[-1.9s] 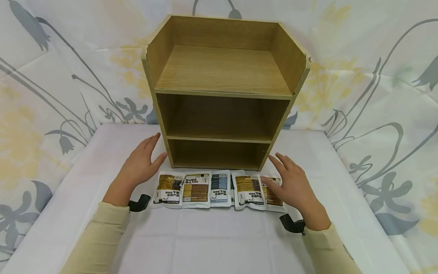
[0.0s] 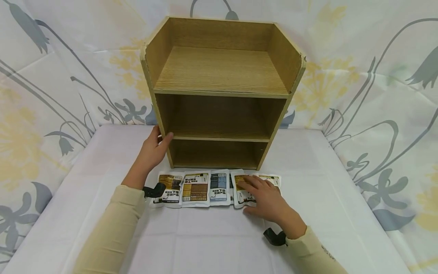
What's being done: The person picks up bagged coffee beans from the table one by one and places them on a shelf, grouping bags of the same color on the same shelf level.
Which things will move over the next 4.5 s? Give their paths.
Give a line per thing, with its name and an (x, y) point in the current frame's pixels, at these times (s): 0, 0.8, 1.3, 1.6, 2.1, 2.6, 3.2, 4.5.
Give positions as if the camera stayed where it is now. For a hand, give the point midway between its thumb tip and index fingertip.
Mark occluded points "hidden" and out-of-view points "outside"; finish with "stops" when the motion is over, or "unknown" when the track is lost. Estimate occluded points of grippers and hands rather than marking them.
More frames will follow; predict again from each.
white coffee bag with gold and dark brown label: (248, 190) (248, 189) (248, 188) (248, 185) (250, 179) (248, 172) (249, 163) (252, 144)
right hand: (242, 196) (243, 195) (245, 190) (245, 187) (247, 182) (249, 175) (252, 167) (260, 146)

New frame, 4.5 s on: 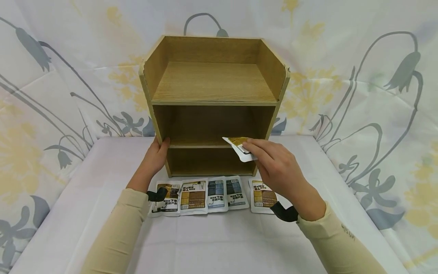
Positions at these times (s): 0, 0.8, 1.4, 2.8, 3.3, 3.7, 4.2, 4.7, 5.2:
white coffee bag with gold and dark brown label: (244, 148) (245, 135) (248, 123) (248, 106) (248, 104) (246, 99) (243, 96) (242, 93) (241, 91)
right hand: (251, 149) (253, 138) (256, 127) (254, 110) (253, 108) (248, 106) (242, 104) (240, 99) (239, 95)

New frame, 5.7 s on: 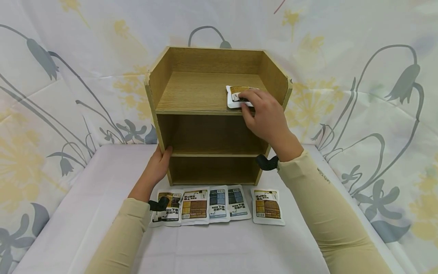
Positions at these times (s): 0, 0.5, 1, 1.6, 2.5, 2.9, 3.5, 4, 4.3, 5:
right hand: (243, 101) (241, 98) (241, 97) (251, 105) (257, 130) (258, 145) (261, 163) (258, 172) (258, 176) (258, 188)

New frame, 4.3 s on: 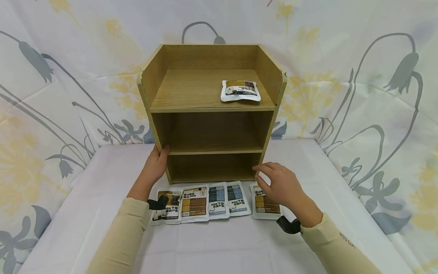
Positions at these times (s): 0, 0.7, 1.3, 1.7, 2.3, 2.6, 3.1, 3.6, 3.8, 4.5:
white coffee bag with yellow and brown label: (267, 202) (267, 202) (267, 202) (267, 202) (267, 202) (267, 202) (267, 200) (266, 200) (266, 196) (263, 188)
right hand: (256, 173) (257, 184) (256, 191) (257, 196) (259, 202) (258, 205) (258, 206) (260, 204) (262, 199) (265, 186)

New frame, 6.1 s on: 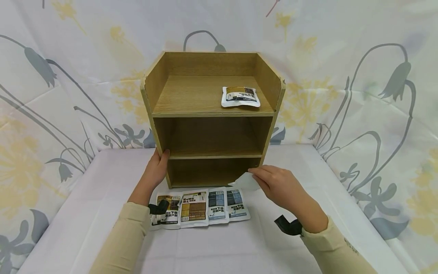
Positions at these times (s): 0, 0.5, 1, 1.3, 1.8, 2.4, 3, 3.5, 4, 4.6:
white coffee bag with yellow and brown label: (249, 181) (247, 174) (246, 165) (245, 162) (240, 155) (237, 147) (233, 138) (228, 128) (223, 118) (217, 106)
right hand: (253, 175) (252, 167) (254, 157) (252, 154) (248, 146) (246, 138) (245, 130) (243, 119) (238, 108) (234, 93)

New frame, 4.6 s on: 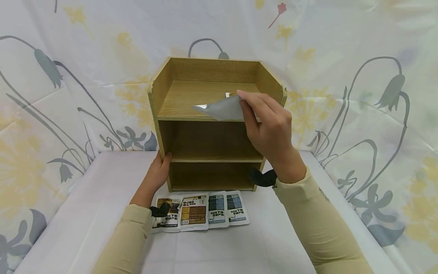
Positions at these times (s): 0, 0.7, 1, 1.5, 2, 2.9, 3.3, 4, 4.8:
white coffee bag with yellow and brown label: (223, 110) (216, 106) (208, 107) (203, 113) (201, 114) (196, 109) (194, 107) (194, 104) (194, 102)
right hand: (240, 98) (227, 98) (217, 105) (205, 116) (203, 118) (197, 116) (195, 114) (195, 111) (194, 110)

